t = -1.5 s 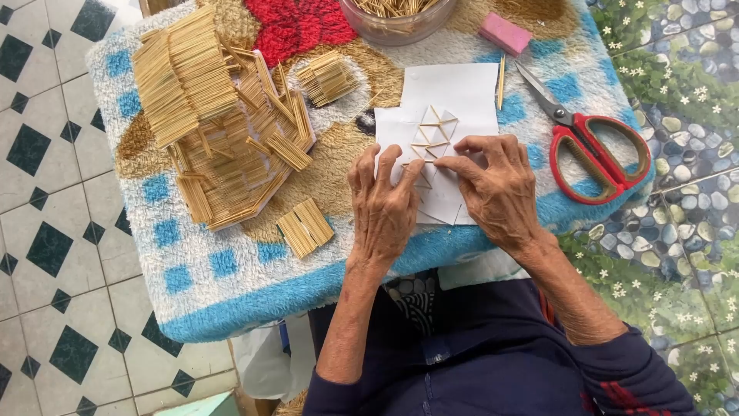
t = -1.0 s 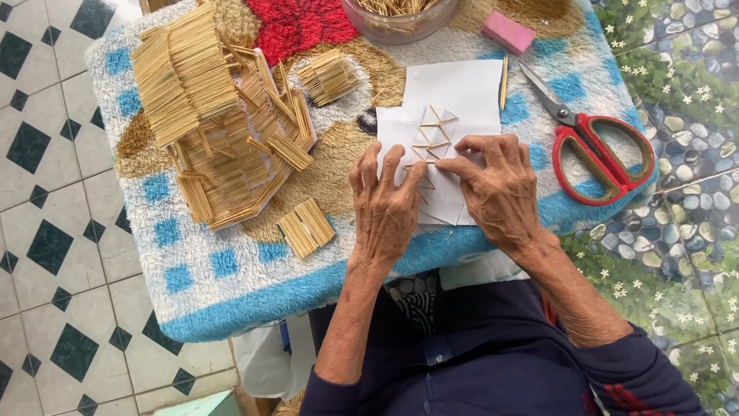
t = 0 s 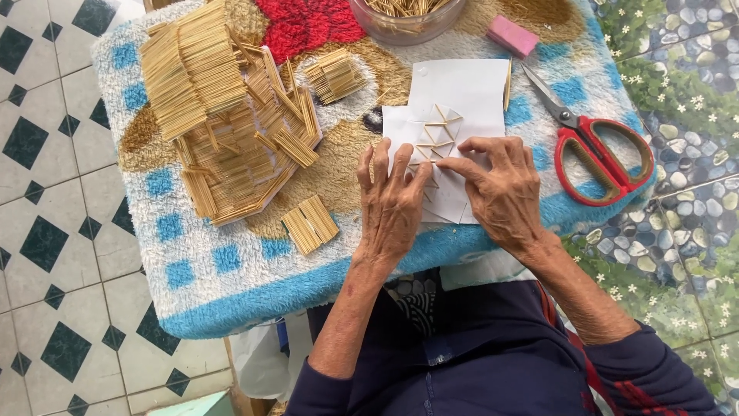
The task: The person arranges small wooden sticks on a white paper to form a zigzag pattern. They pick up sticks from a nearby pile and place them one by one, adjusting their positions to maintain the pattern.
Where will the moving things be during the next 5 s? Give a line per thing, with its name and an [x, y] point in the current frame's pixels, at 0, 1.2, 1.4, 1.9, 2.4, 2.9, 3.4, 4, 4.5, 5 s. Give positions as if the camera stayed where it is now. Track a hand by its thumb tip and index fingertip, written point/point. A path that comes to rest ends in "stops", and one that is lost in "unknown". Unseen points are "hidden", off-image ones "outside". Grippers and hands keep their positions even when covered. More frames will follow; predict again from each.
short wooden stick: [427, 162] [423, 162] [421, 162] [416, 164] [419, 161] [421, 162] [421, 162] [415, 164] [418, 163] [412, 166]
left hand: [410, 171]/[425, 168] [399, 175]/[415, 153] [403, 174]/[414, 151] [407, 176]/[419, 150] [400, 175]/[415, 148] [401, 174]/[412, 144] [401, 172]/[407, 155] [402, 183]/[406, 143] [383, 181]/[399, 142] [377, 181]/[395, 138]
right hand: [469, 168]/[443, 161] [459, 168]/[441, 162] [441, 178]/[429, 166] [431, 183]/[424, 168] [432, 183]/[428, 167] [439, 172]/[438, 155] [436, 180]/[437, 169] [431, 183]/[426, 167] [434, 181]/[434, 172] [417, 192]/[411, 179]

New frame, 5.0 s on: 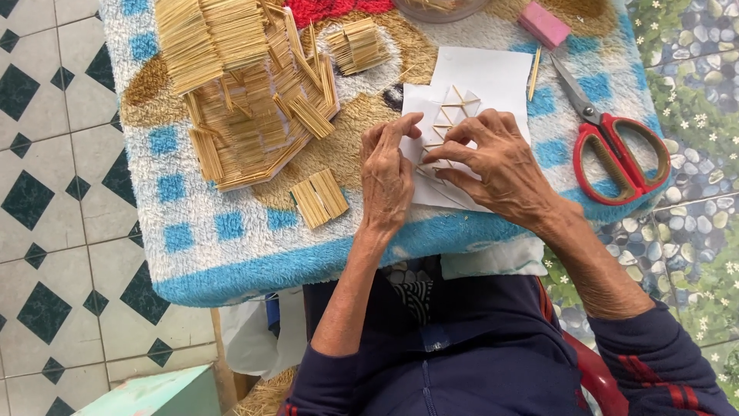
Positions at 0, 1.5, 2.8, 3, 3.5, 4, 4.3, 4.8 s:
short wooden stick: [433, 146] [452, 141] stops
left hand: [394, 160]/[419, 115] [390, 156]/[408, 137] [392, 153]/[417, 139] [398, 154]/[422, 141] [401, 153]/[426, 143] [413, 150]/[432, 139] [421, 152]/[434, 145] [432, 152]/[440, 149]
right hand: [436, 173]/[432, 158] [430, 43]/[423, 43] [489, 146]/[486, 140] [491, 141]/[488, 136] [488, 144]/[484, 141] stops

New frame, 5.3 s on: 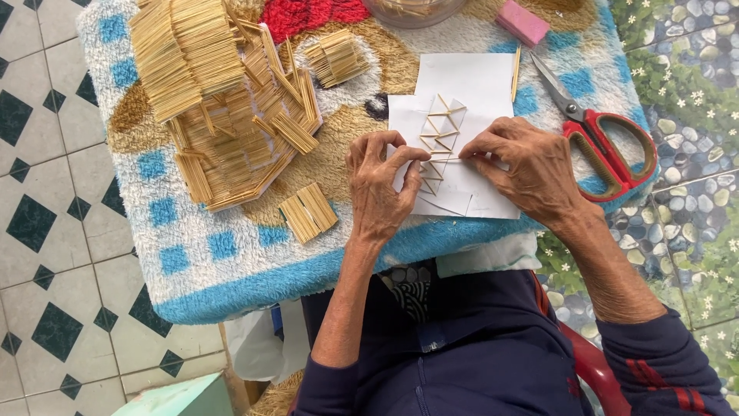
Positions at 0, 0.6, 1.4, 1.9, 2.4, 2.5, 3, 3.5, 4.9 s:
long thin wooden stick: [449, 161] [449, 161] [449, 161] [447, 160] [459, 76] [455, 66] [448, 121] [465, 161] [454, 167]
left hand: [415, 163]/[425, 162] [415, 168]/[427, 162] [420, 170]/[429, 161] [413, 167]/[426, 158] [397, 162]/[410, 144] [396, 162]/[409, 144] [396, 149]/[394, 132] [391, 157]/[403, 140] [420, 199]/[425, 173]
right hand: [469, 155]/[465, 153] [469, 155]/[465, 153] [467, 155]/[464, 153] [467, 155]/[463, 154] [477, 79]/[476, 79] [472, 72]/[468, 69] [463, 125]/[461, 123] [481, 162]/[476, 158] [472, 164]/[469, 159]

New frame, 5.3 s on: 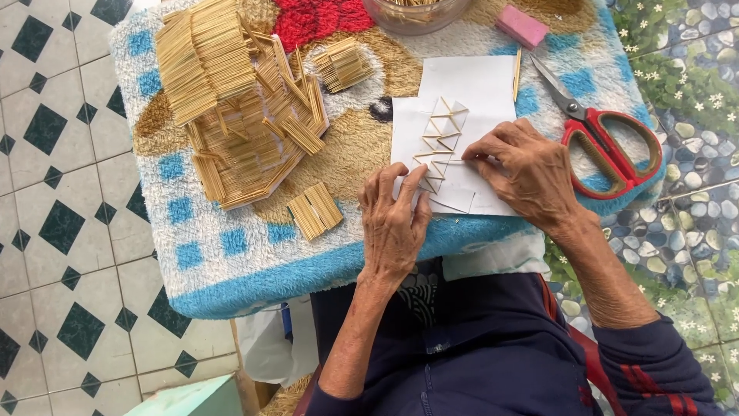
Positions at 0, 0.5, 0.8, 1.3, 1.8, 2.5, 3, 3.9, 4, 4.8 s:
long thin wooden stick: [451, 162] [451, 162] [453, 162] [451, 160] [449, 157] [449, 159] [462, 153] [483, 127] stops
left hand: [422, 195]/[423, 170] [426, 194]/[425, 166] [431, 193]/[430, 162] [433, 192]/[430, 164] [432, 190]/[429, 162] [430, 192]/[427, 162] [380, 136]/[389, 111] [419, 58]/[434, 43] [418, 58]/[433, 44] [413, 53]/[423, 41]
right hand: [472, 159]/[467, 154] [471, 158]/[467, 154] [469, 158]/[465, 155] [463, 158]/[461, 156] [462, 151]/[462, 148] [462, 150]/[463, 150] [470, 148]/[472, 145] [502, 123]/[498, 119] [519, 115]/[518, 111] [519, 22]/[529, 6]

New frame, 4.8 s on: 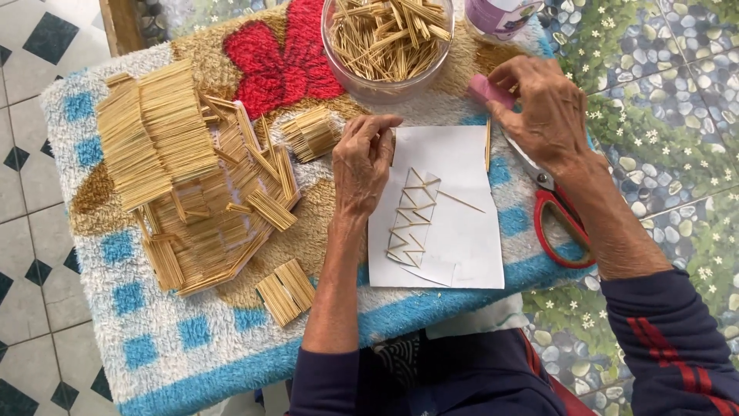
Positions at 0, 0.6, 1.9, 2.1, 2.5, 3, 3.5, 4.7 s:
pink rectangular block: [491, 91] [507, 83] [482, 102] stops
right hand: [490, 99]/[499, 85] [537, 85]/[540, 84] [465, 199]/[470, 197] [467, 200]/[470, 199] [466, 200]/[471, 200] [466, 200]/[470, 199] [465, 200]/[471, 198] [463, 208]/[468, 205]

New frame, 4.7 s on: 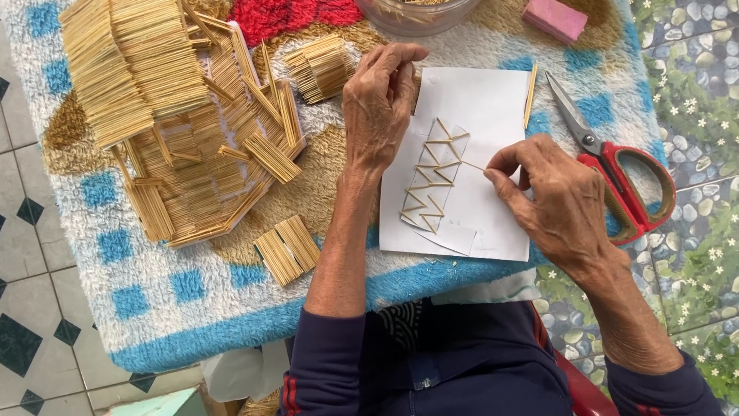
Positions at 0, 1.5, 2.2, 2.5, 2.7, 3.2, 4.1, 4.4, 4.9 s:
long thin wooden stick: [479, 168] [461, 192] [453, 190] [448, 192] [448, 191] [448, 190] [447, 189] [452, 191] [473, 185]
right hand: [493, 171]/[499, 168] [470, 196]/[476, 193] [468, 174]/[470, 178] [466, 172]/[465, 181] [469, 171]/[464, 181] [463, 171]/[465, 178] [466, 172]/[464, 177] [468, 172]/[472, 178] [494, 167]/[489, 172]

